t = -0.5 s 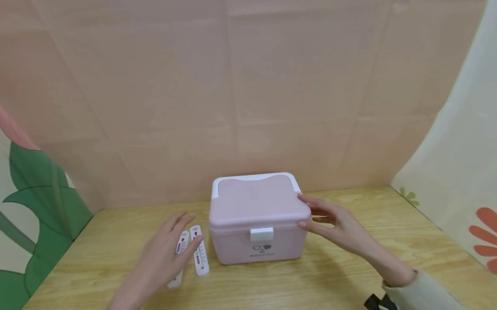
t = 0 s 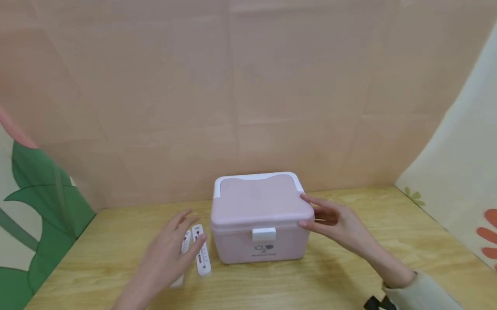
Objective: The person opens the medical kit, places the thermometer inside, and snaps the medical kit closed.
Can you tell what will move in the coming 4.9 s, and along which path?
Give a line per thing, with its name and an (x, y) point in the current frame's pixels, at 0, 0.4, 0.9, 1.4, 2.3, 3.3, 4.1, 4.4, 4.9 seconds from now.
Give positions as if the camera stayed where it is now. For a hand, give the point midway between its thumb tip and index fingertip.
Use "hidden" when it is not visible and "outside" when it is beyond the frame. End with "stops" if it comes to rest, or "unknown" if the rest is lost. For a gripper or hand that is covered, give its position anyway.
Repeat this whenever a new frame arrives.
left hand: (211, 226) (216, 220) (236, 214) (262, 226) (275, 232) (275, 230) (277, 229) (276, 232) (273, 243)

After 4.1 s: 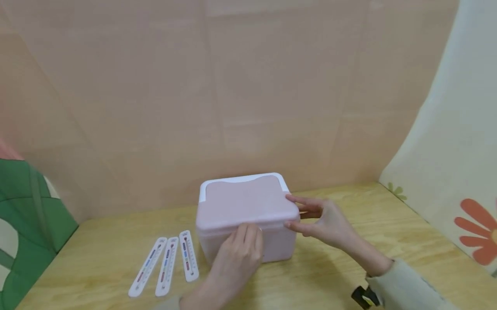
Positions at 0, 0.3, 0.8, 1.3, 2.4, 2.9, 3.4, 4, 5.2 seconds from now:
left hand: (262, 231) (261, 234) (259, 245) (264, 256) (263, 255) (255, 238) (224, 218) (221, 217) (218, 219)

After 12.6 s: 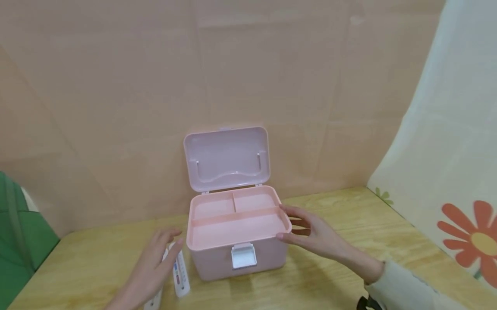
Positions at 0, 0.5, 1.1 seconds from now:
left hand: (191, 234) (190, 244) (192, 258)

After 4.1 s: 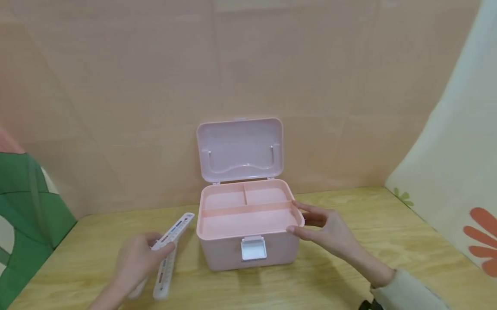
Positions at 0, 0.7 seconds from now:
white thermometer: (173, 233) (158, 208)
left hand: (178, 243) (162, 220)

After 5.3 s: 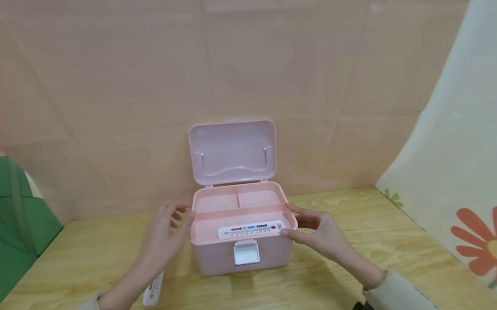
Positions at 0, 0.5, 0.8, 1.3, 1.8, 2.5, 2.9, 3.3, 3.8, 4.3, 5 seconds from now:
white thermometer: (155, 287) (155, 287) (155, 287) (155, 287) (160, 267) (160, 266) (161, 266) (154, 261) (150, 253) (142, 239) (148, 214)
left hand: (203, 209) (184, 215) (180, 229) (173, 258) (171, 276) (167, 286) (159, 286) (153, 271) (152, 257) (144, 240) (144, 215)

